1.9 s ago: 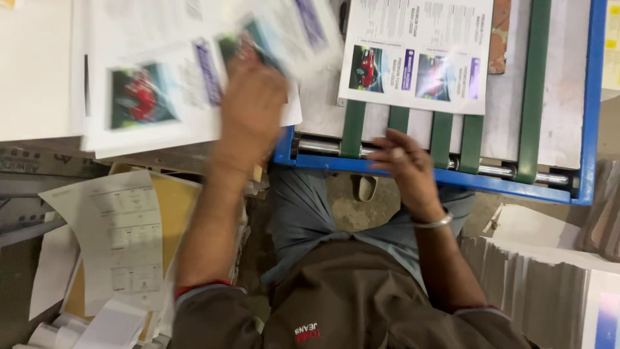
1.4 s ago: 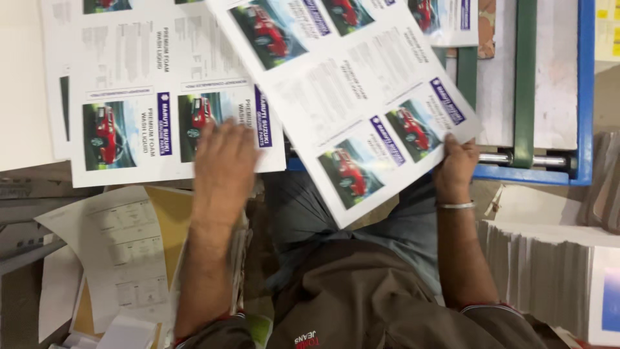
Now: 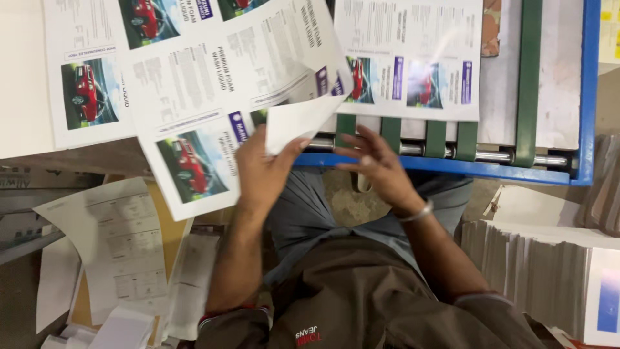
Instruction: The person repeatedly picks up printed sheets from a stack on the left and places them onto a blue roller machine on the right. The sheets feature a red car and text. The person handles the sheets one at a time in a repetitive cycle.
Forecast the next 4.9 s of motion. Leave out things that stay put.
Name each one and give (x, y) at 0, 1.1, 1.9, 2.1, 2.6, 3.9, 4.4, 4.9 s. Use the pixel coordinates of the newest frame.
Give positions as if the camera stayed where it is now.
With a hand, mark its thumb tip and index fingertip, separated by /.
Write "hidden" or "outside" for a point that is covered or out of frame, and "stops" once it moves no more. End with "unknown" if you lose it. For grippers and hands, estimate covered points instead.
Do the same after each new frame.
printed sheet with red cars: (223, 68) (423, 68) (407, 45) (414, 36) (414, 36) hidden hidden hidden
printed sheet with red cars: (82, 58) (146, 28) (145, 46) (183, 54) (354, 64) (414, 51) (427, 37) hidden
printed sheet with red cars: hidden hidden hidden (77, 91) (77, 91) (166, 20) (268, 62) (414, 59)
printed sheet with red cars: hidden hidden hidden hidden hidden hidden (108, 36) (161, 21)
left hand: (300, 137)/(290, 129) (236, 112)/(230, 89) (228, 120)/(228, 107) (255, 109)/(260, 98) (269, 122)/(251, 95) (240, 118)/(234, 105) (340, 157)/(348, 142) (232, 104)/(231, 97)
right hand: (364, 159)/(359, 131) (444, 171)/(447, 161) (433, 136)/(426, 132) (392, 148)/(385, 139) (444, 129)/(449, 115) (452, 143)/(445, 137) (359, 149)/(353, 128) (469, 138)/(479, 131)

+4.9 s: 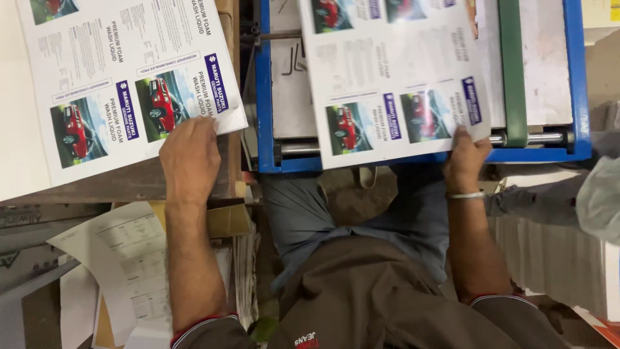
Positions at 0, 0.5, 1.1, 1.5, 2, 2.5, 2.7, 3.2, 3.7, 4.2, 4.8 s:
printed sheet with red cars: (392, 53) (391, 83) (385, 44) (378, 36) hidden hidden hidden hidden hidden hidden hidden
printed sheet with red cars: (131, 58) (127, 49) (111, 78) (212, 73) (374, 40) (388, 70) (385, 71) (380, 33) outside hidden hidden
printed sheet with red cars: hidden hidden hidden (56, 104) (56, 104) (121, 47) (125, 40) (126, 36) (229, 56) (371, 50) (384, 70)
printed sheet with red cars: hidden hidden hidden hidden hidden hidden hidden hidden (97, 99) (156, 35) (123, 47)
left hand: (213, 127)/(211, 120) (199, 126)/(194, 125) (188, 124)/(174, 121) (328, 146)/(333, 140) (370, 316)/(385, 306) (206, 125)/(205, 121) (209, 126)/(205, 122) (205, 132)/(200, 124) (324, 163)/(327, 150) (214, 129)/(213, 120) (205, 116)/(193, 117)
right hand: (460, 125)/(469, 116) (452, 183)/(457, 172) (439, 148)/(432, 144) (347, 152)/(331, 137) (444, 122)/(447, 110) (455, 176)/(459, 166) (449, 174)/(452, 165) (449, 117)/(443, 114) (338, 158)/(331, 137) (451, 127)/(450, 126) (445, 169)/(447, 160)

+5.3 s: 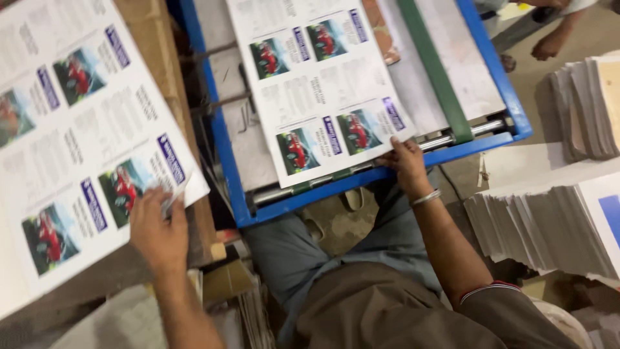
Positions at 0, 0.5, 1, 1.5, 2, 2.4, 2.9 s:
printed sheet with red cars: (315, 73) (315, 38) (315, 38) hidden hidden hidden hidden
printed sheet with red cars: (73, 136) (171, 131) (295, 104) (333, 106) (318, 85) (308, 48) (308, 48)
printed sheet with red cars: hidden (69, 211) (101, 139) (70, 155) (72, 150) (113, 135) (261, 96)
left hand: (178, 201)/(167, 197) (285, 195)/(282, 182) (178, 210)/(173, 203) (147, 205)/(143, 208) (179, 205)/(166, 198) (180, 202)/(170, 190) (205, 194)/(187, 179)
right hand: (394, 140)/(390, 136) (301, 195)/(289, 178) (404, 137)/(402, 125) (424, 175)/(423, 166) (397, 143)/(394, 138) (331, 177)/(320, 167) (392, 136)/(386, 130)

